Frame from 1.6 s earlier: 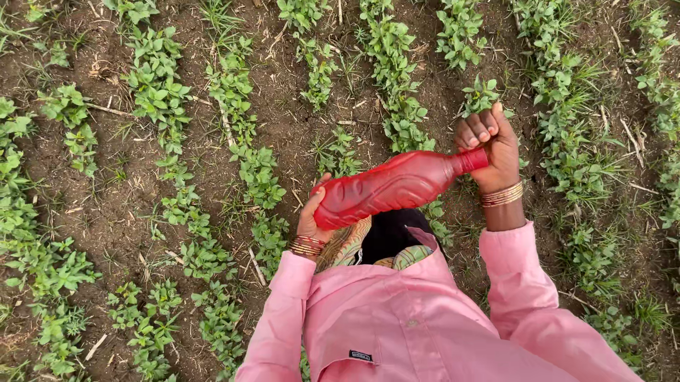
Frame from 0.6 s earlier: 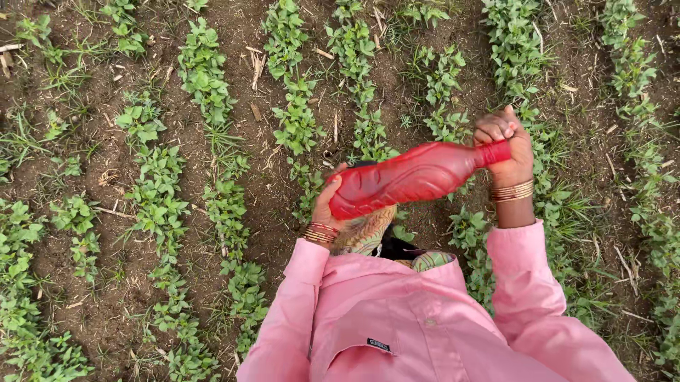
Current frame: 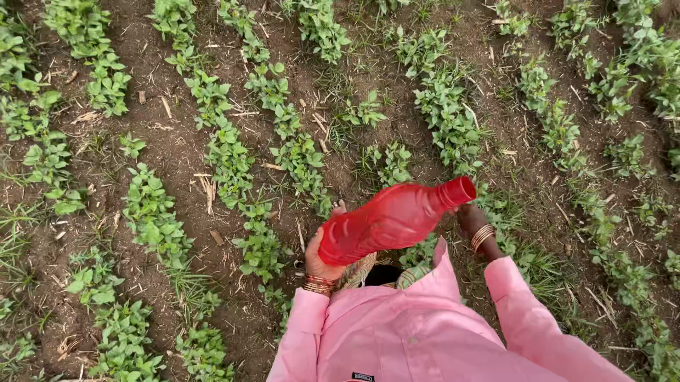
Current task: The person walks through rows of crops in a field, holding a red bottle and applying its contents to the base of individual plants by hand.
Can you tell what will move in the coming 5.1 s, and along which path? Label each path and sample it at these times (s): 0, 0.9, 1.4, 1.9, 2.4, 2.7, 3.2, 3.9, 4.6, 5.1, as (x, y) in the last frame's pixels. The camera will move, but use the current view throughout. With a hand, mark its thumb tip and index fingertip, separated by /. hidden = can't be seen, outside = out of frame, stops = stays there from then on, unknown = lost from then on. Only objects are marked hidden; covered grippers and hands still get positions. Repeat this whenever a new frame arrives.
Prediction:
red plastic bottle: (391, 221) outside outside outside outside outside outside outside outside outside
left hand: (319, 229)/(337, 211) (348, 15)/(362, 11) outside outside outside outside outside outside outside outside
right hand: (450, 206)/(453, 205) outside outside outside outside outside outside outside outside outside

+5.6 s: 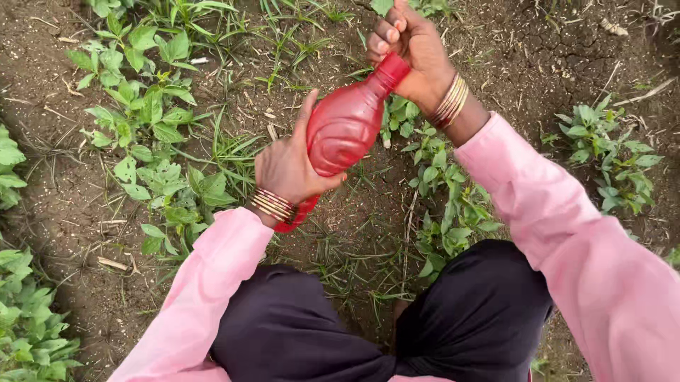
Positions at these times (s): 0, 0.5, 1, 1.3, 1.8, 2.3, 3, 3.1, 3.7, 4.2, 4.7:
red plastic bottle: (340, 134) (361, 162) (366, 167) (369, 168) (343, 123) (326, 128) (335, 120) (334, 122) (321, 121) (328, 109) (339, 112)
left hand: (343, 176)/(306, 88) (357, 198)/(342, 118) (357, 206)/(348, 127) (359, 207)/(352, 128) (358, 165)/(297, 86) (356, 164)/(268, 100) (364, 163)/(276, 95) (362, 164)/(274, 95) (352, 162)/(260, 96) (357, 153)/(270, 84) (360, 156)/(285, 83)
right hand: (403, 3)/(406, 32) (430, 53)/(428, 80) (427, 77)/(429, 97) (424, 83)/(427, 102) (390, 78)/(404, 86) (405, 87)/(406, 102) (415, 71)/(414, 78) (416, 70)/(415, 74) (391, 141)/(380, 129) (412, 100)/(404, 87) (394, 122)/(389, 105)

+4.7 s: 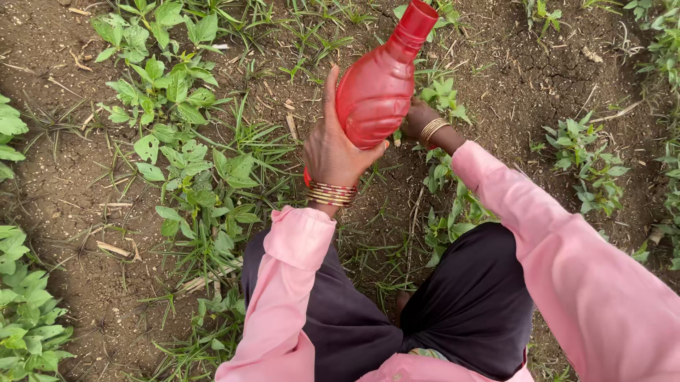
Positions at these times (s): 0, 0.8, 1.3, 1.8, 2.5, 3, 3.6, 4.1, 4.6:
red plastic bottle: (373, 101) (376, 116) (381, 119) (387, 140) (385, 166) (386, 168) (384, 167) (394, 128) (374, 107)
left hand: (385, 144)/(329, 69) (382, 156)/(336, 82) (384, 158)/(342, 82) (386, 179)/(358, 102) (383, 205)/(359, 130) (386, 210)/(360, 136) (380, 211)/(358, 134) (396, 171)/(359, 94) (383, 150)/(332, 77)
right hand: (395, 123)/(390, 107) (383, 120)/(375, 106) (444, 58)/(443, 54) (470, 15)/(453, 31) (444, 55)/(443, 78) (433, 69)/(437, 87) (423, 78)/(430, 92) (408, 98)/(407, 84) (418, 84)/(425, 88)

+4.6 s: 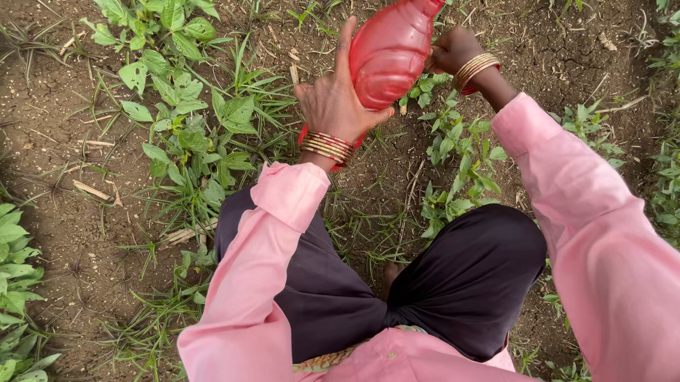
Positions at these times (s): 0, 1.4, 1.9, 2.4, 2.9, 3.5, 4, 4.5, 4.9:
red plastic bottle: (386, 62) (377, 75) (373, 110) (373, 173) (376, 181) (371, 147) (387, 115) (370, 174) (503, 227)
left hand: (389, 112)/(346, 21) (379, 126)/(339, 25) (363, 155)/(355, 59) (361, 210)/(368, 136) (365, 221)/(366, 148) (360, 181)/(359, 116) (381, 156)/(372, 61) (425, 200)/(380, 81) (552, 268)/(460, 63)
right hand: (428, 53)/(435, 59) (400, 94)/(396, 72) outside/(456, 29) (480, 92)/(469, 117) (466, 97)/(462, 122) (425, 74)/(432, 92) (402, 104)/(401, 94) (436, 48)/(438, 81) outside/(641, 70)

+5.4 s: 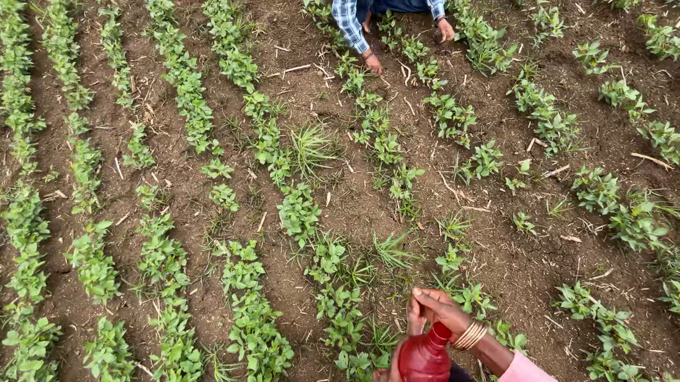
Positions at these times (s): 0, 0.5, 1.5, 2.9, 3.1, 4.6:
red plastic bottle: (424, 360) (398, 268) (337, 203) (335, 170) (339, 169) (352, 210)
left hand: (446, 371)/(410, 315) (412, 293)/(381, 244) (340, 224)/(324, 185) (346, 182)/(324, 154) (347, 188)/(324, 157) (358, 229)/(338, 200)
right hand: (415, 290)/(417, 310) (432, 186)/(423, 203) (353, 143)/(353, 153) unknown

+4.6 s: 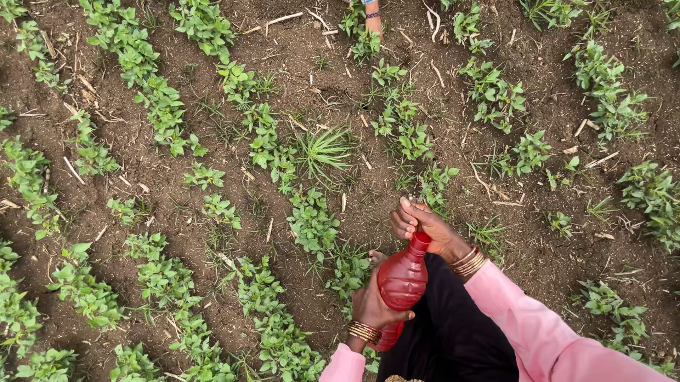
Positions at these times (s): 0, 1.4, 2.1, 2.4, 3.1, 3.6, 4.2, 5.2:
red plastic bottle: (402, 282) (594, 176) outside outside outside outside outside outside
left hand: (414, 315)/(381, 260) (610, 208)/(563, 158) outside/(661, 119) outside outside outside outside outside
right hand: (406, 200)/(416, 223) (639, 70)/(625, 90) outside outside outside outside outside outside

